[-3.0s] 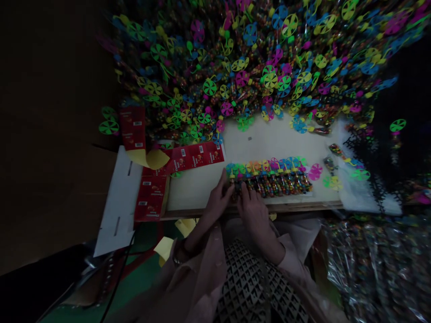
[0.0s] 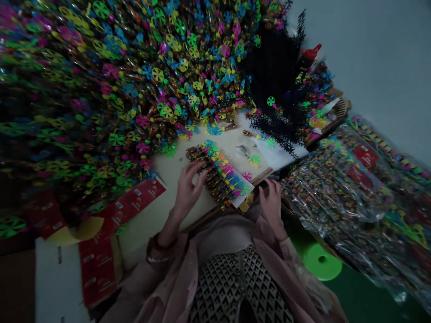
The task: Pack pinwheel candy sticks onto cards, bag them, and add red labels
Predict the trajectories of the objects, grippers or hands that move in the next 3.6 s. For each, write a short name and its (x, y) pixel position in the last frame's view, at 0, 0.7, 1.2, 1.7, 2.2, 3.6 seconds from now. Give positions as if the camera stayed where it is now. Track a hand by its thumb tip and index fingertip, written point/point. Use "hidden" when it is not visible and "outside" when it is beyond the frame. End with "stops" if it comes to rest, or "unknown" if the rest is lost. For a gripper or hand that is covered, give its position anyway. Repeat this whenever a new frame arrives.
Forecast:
row of pinwheel candy sticks: (217, 175) (212, 186) stops
clear plastic bag: hidden hidden (287, 200) (291, 266) (263, 225) (261, 215)
left hand: (207, 172)/(207, 162) (269, 196)/(272, 174) (281, 196)/(285, 179) (314, 271)/(310, 250) (261, 207)/(258, 207) (245, 201)/(244, 208)

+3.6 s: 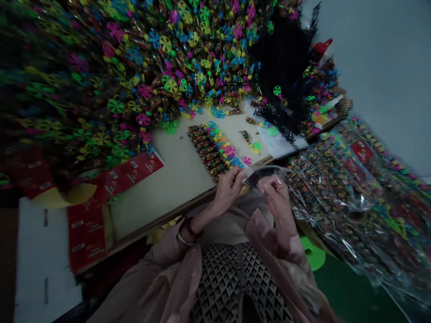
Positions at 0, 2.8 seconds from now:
clear plastic bag: (261, 188) (233, 213)
left hand: (247, 173)/(244, 182) (219, 216)/(223, 219)
right hand: (268, 185)/(268, 184) (248, 204)/(251, 205)

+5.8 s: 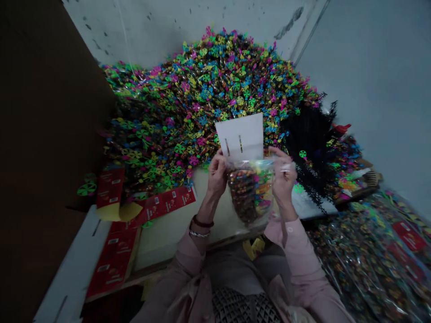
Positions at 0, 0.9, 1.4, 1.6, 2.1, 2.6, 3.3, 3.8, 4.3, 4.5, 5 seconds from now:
row of pinwheel candy sticks: (251, 191) (235, 195) (248, 195) (248, 195) (248, 195) (248, 195) (253, 186) (247, 183) (245, 181) (244, 183) (233, 191)
long white slotted card: (242, 148) (268, 197) (278, 202) (365, 188) (308, 165) stops
clear plastic bag: (252, 193) (242, 196) (240, 188) (251, 193) (257, 192) (259, 190) (258, 183) (254, 180) (250, 177) (248, 179) (237, 188)
left hand: (225, 159)/(226, 169) (307, 231)/(307, 224) (266, 167)/(264, 169) (275, 183)/(273, 179) (288, 179)/(287, 179) (297, 174)/(293, 177) (280, 152)/(277, 156) (272, 151)/(270, 154) (264, 147)/(264, 150) (257, 150)/(257, 153) (235, 164)/(237, 167)

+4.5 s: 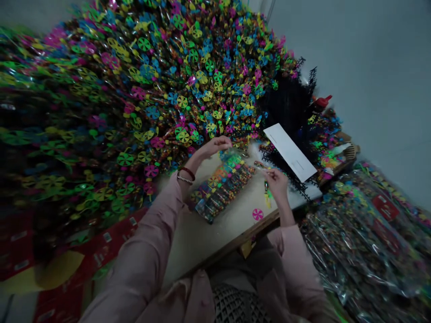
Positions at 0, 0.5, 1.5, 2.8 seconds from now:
row of pinwheel candy sticks: (222, 187) (212, 196) (219, 212) (198, 229)
clear plastic bag: (225, 184) (215, 195) (223, 209) (201, 231)
left hand: (230, 147)/(230, 149) (207, 166)/(211, 169) (237, 169)/(232, 177) (245, 264)/(246, 240)
right hand: (263, 172)/(264, 174) (242, 196)/(237, 189) unknown

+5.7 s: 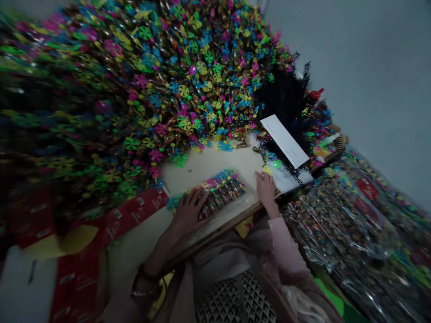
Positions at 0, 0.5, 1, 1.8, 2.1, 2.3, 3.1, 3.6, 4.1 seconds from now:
row of pinwheel candy sticks: (212, 196) (206, 204) (186, 218) stops
clear plastic bag: (213, 199) (203, 209) (199, 222) stops
curled yellow-backed strip of red labels: (44, 231) (44, 231) (31, 237) (78, 197) (205, 213) (228, 223) (224, 246) (202, 240) (190, 237)
left hand: (211, 217)/(210, 193) (208, 228)/(205, 201) (138, 210)/(121, 205) (104, 224)/(31, 227) (219, 236)/(191, 204) (223, 233)/(223, 223) (231, 233)/(236, 232) (226, 234)/(231, 233) (201, 236)/(212, 214)
right hand: (258, 180)/(254, 173) (263, 170)/(265, 164) (259, 224)/(256, 216) (198, 235)/(197, 209) (219, 206)/(218, 199) (240, 211)/(239, 204) (237, 230)/(227, 229) (230, 231)/(226, 223) (234, 238)/(225, 235)

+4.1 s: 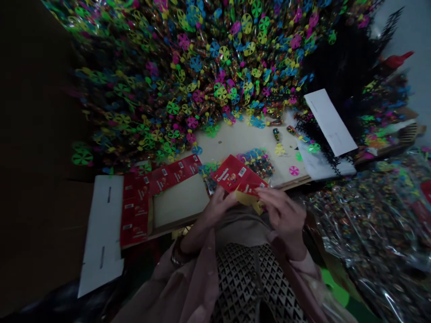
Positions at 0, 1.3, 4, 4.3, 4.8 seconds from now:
curled yellow-backed strip of red labels: (239, 181) (241, 183) (124, 187) stops
single red label sticker: (254, 186) (266, 185) (252, 214) (233, 204) (245, 182)
left hand: (237, 191)/(244, 178) (239, 183)/(235, 189) (250, 200)/(249, 206) (237, 200)/(234, 203) (244, 191)/(241, 179)
right hand: (265, 201)/(258, 197) (272, 183)/(272, 184) (266, 220)/(270, 223) (240, 224)/(240, 202) (258, 186)/(258, 189)

